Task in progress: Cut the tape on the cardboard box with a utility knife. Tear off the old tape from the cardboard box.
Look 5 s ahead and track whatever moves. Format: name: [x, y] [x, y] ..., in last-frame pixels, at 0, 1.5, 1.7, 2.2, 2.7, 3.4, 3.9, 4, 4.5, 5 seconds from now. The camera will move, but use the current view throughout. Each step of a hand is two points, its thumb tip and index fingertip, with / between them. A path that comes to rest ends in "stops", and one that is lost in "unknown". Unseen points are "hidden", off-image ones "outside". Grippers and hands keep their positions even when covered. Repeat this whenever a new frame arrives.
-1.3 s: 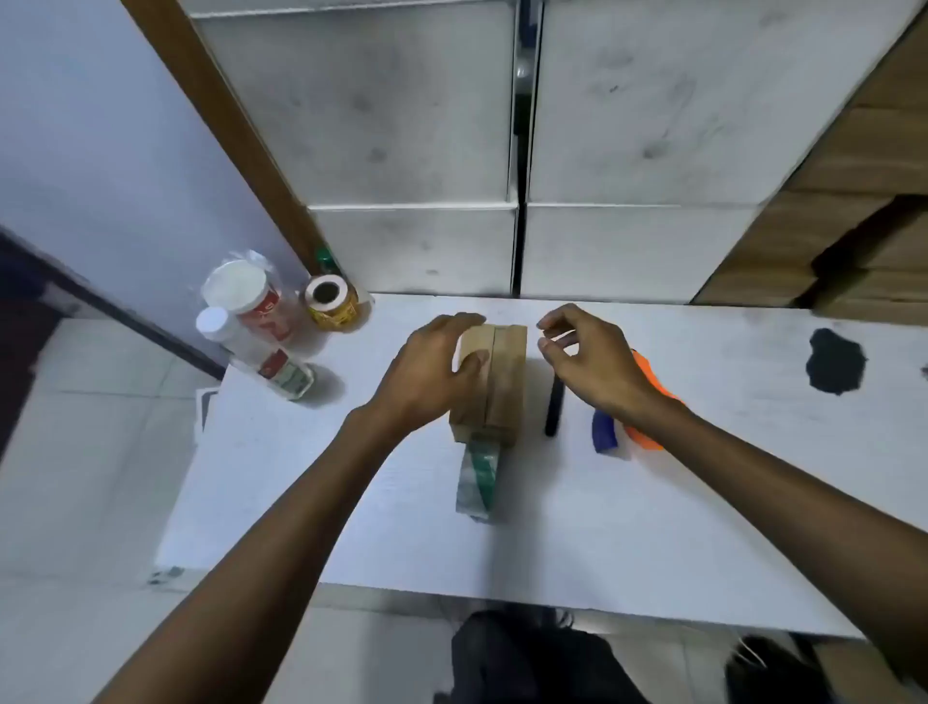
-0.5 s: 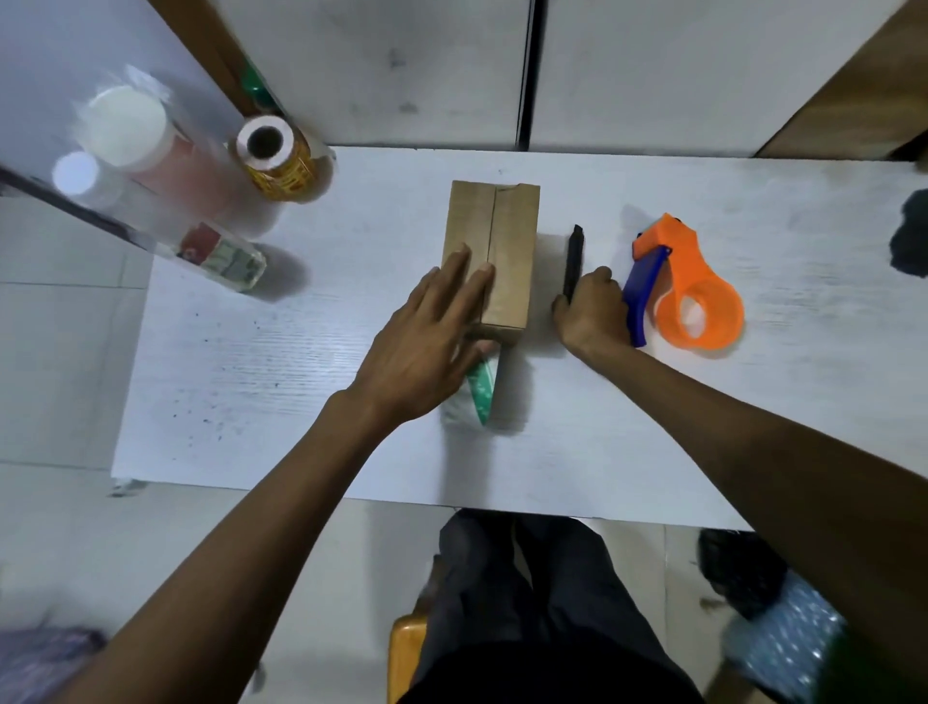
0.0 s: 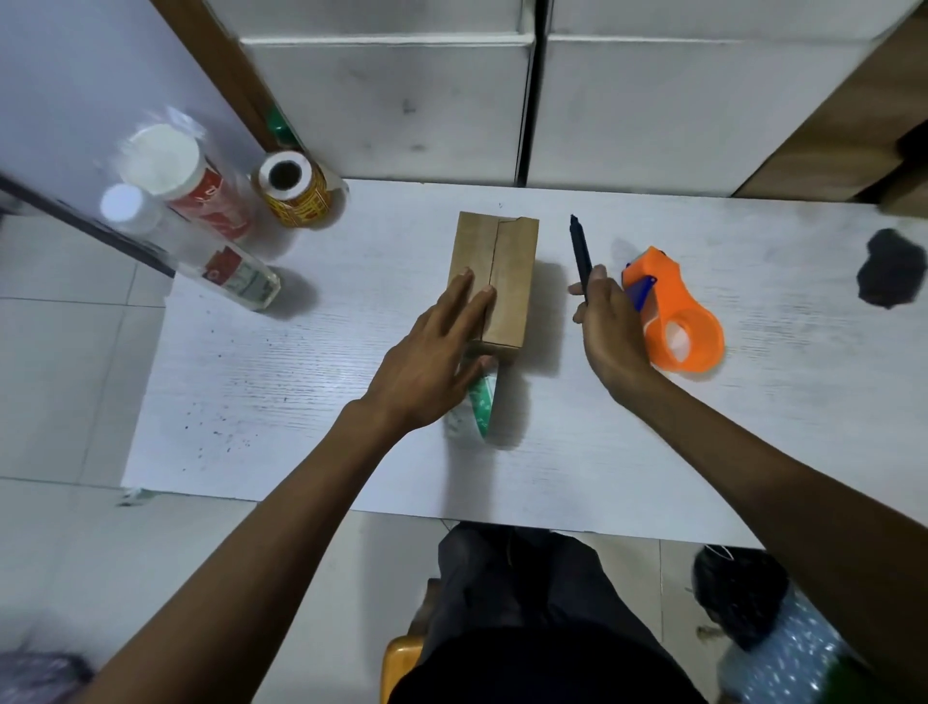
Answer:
small cardboard box: [493, 284] [493, 284] [493, 284] [493, 284] [493, 284] [493, 284] [493, 284] [493, 284] [493, 284] [480, 298]
black utility knife: [583, 261] [542, 318] [548, 338] [509, 380] [517, 378] [610, 357] [566, 330] [565, 331] [571, 341] [571, 341]
clear tape roll with green core: [474, 401] [473, 405] [473, 407] [472, 412] [472, 410] [473, 413] [472, 406] [472, 406] [471, 412] [481, 426]
left hand: [487, 359]/[486, 285] [479, 415]/[470, 287] [473, 419]/[468, 290] [471, 425]/[470, 288] [470, 422]/[468, 288] [471, 431]/[473, 290] [467, 368]/[433, 347] [469, 365]/[445, 359] [470, 377]/[468, 362] [473, 379]/[471, 371]
right hand: [598, 273]/[573, 294] [560, 332]/[568, 343] [576, 349]/[555, 352] [520, 389]/[507, 365] [530, 390]/[521, 368] [630, 372]/[614, 362] [581, 368]/[596, 353] [563, 367]/[565, 350] [490, 375]/[492, 375] [493, 389]/[495, 388]

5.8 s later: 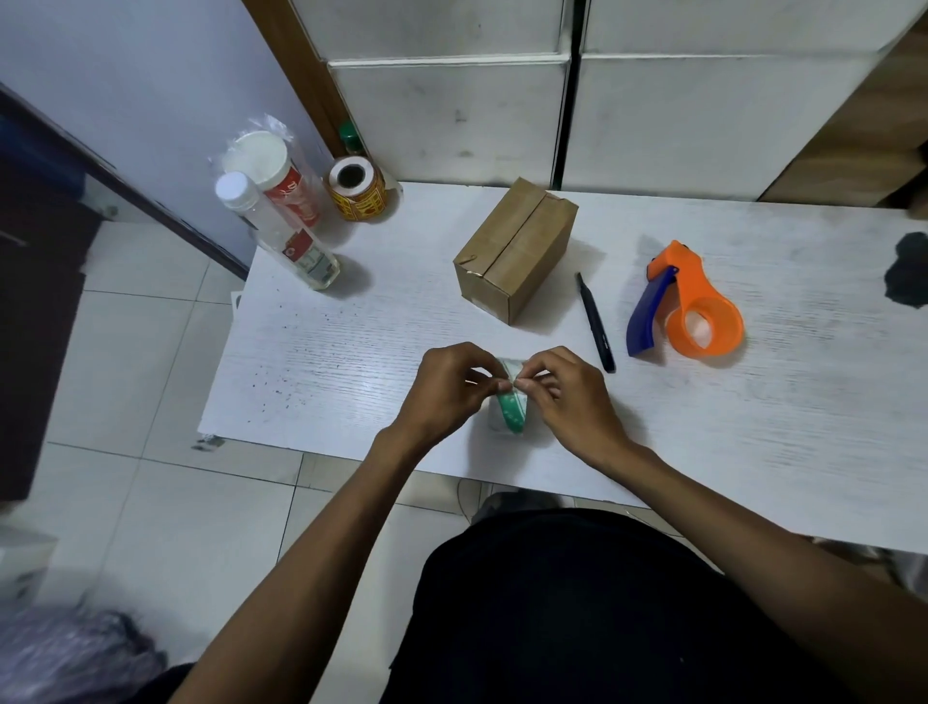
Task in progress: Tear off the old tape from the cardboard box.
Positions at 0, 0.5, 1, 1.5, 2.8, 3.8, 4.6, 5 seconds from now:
left hand: [507, 385]/[500, 377] [493, 379]/[499, 374] [513, 403]/[510, 385] [516, 415]/[511, 408] [521, 414]/[514, 408] [521, 421]/[511, 388] [520, 389]/[502, 376] [505, 368]/[503, 367]
right hand: [521, 381]/[524, 379] [531, 376]/[526, 366] [535, 400]/[537, 396] [534, 420]/[537, 403] [533, 419]/[547, 419] [533, 416]/[547, 394] [533, 387]/[549, 381] [528, 377]/[539, 375]

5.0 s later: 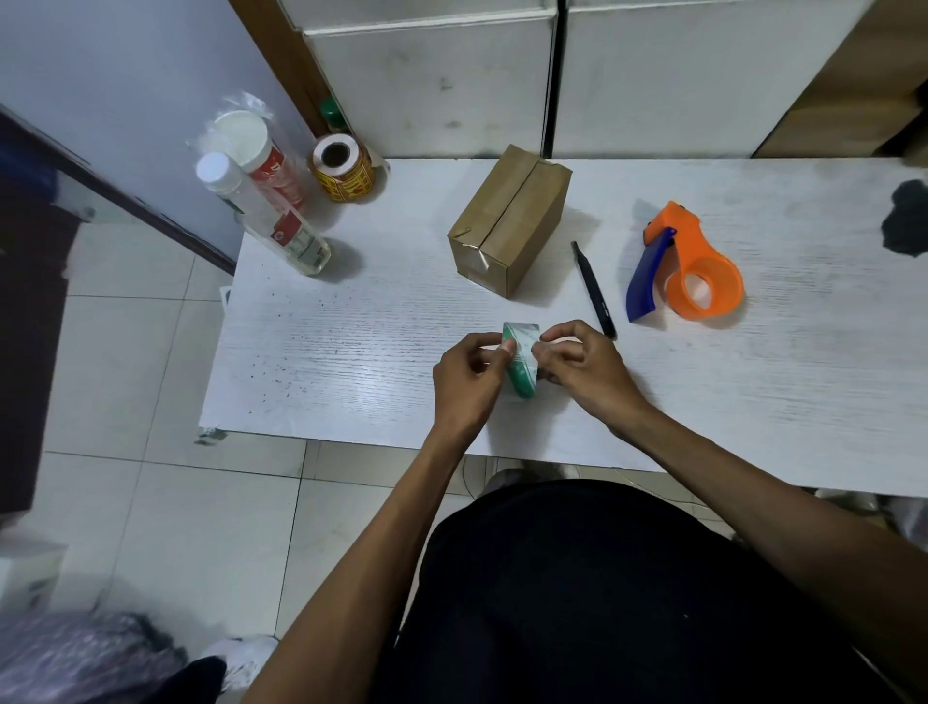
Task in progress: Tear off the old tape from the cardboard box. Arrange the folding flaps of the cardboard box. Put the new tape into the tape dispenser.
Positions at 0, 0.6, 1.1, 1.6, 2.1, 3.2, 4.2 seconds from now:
black utility knife: [594, 290] [594, 290] [594, 290] [594, 290] [594, 290] [594, 290] [612, 245]
clear tape roll with green core: [521, 359] [446, 346] [440, 328] [440, 328] [440, 328] [440, 328] [528, 331]
left hand: [507, 340]/[505, 339] [437, 310]/[434, 310] [473, 229]/[488, 218] [509, 236]/[504, 231] [502, 257]/[503, 239] [478, 279]/[447, 247] [505, 334]/[509, 334]
right hand: [531, 348]/[541, 345] [515, 264]/[525, 260] [506, 252]/[493, 233] [526, 243]/[517, 223] [531, 264]/[528, 242] [578, 234]/[589, 214] [616, 267]/[616, 275]

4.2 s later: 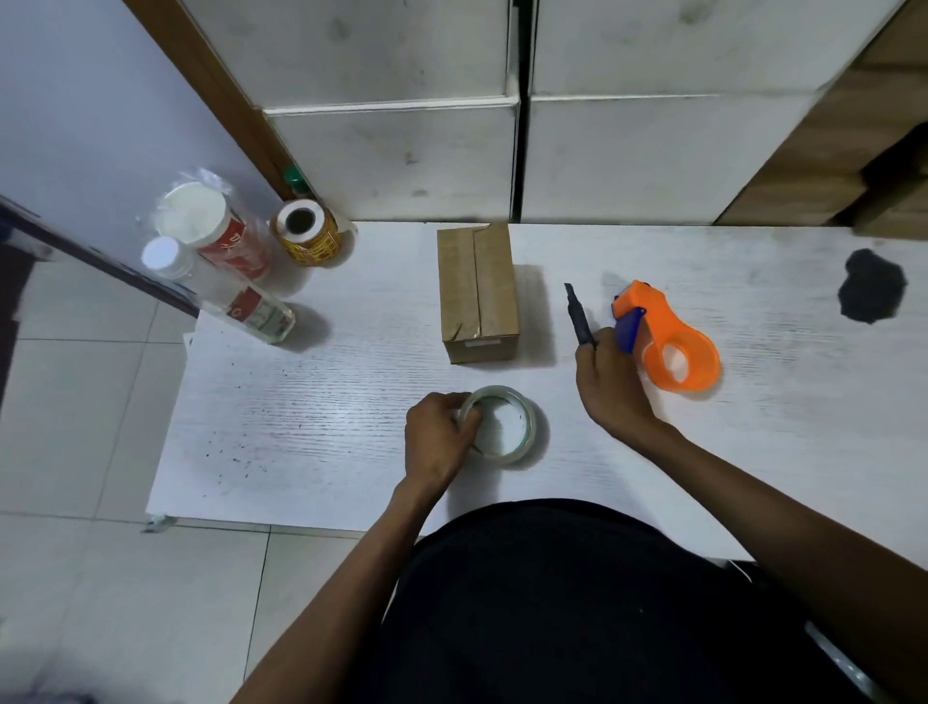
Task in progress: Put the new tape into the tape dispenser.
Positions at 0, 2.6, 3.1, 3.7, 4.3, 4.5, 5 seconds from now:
small cardboard box: [478, 292] [461, 312] [444, 321] [439, 321] [449, 314] stops
black utility knife: [581, 325] [624, 323] [568, 309] [502, 333] [510, 337] stops
clear tape roll with green core: [497, 424] [568, 324] [568, 324] [568, 324] [568, 324] [570, 320] [620, 231]
left hand: [476, 411]/[481, 408] [463, 379]/[479, 318] [451, 383]/[461, 329] [450, 384]/[459, 331] [457, 383]/[470, 329] stops
right hand: [586, 344]/[586, 350] [630, 339]/[624, 317] [565, 322]/[561, 325] [512, 349]/[515, 355] [518, 345]/[525, 341] [550, 358]/[567, 331] [639, 285]/[627, 281]

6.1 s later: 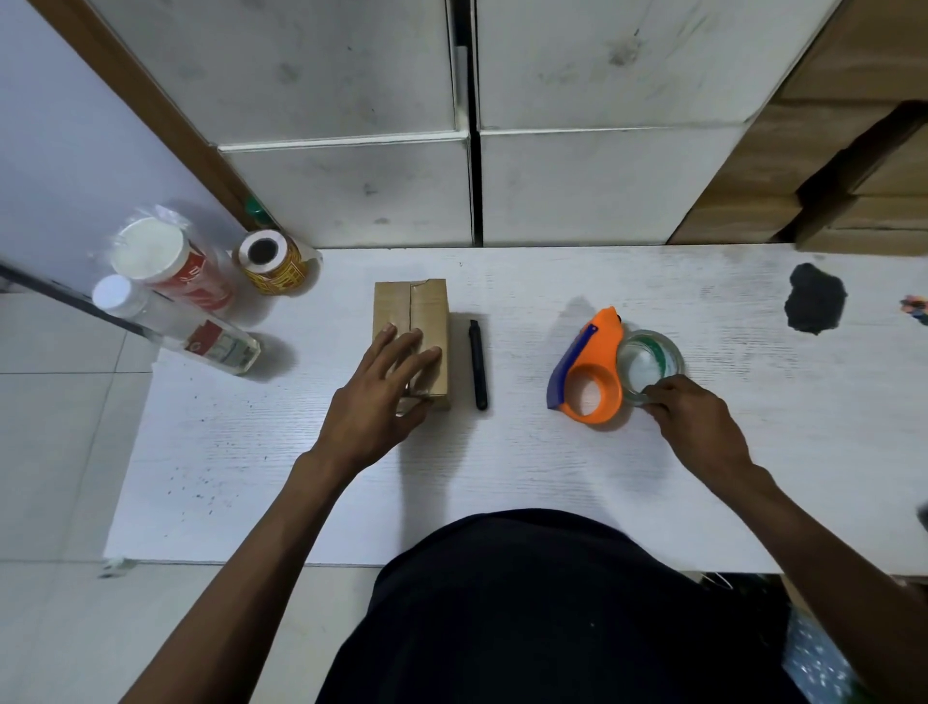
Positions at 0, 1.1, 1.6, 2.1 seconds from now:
orange and blue tape dispenser: [589, 369] [565, 358] stops
left hand: [426, 407]/[432, 352] [424, 407]/[432, 353] [411, 411]/[417, 355] [409, 414]/[409, 355]

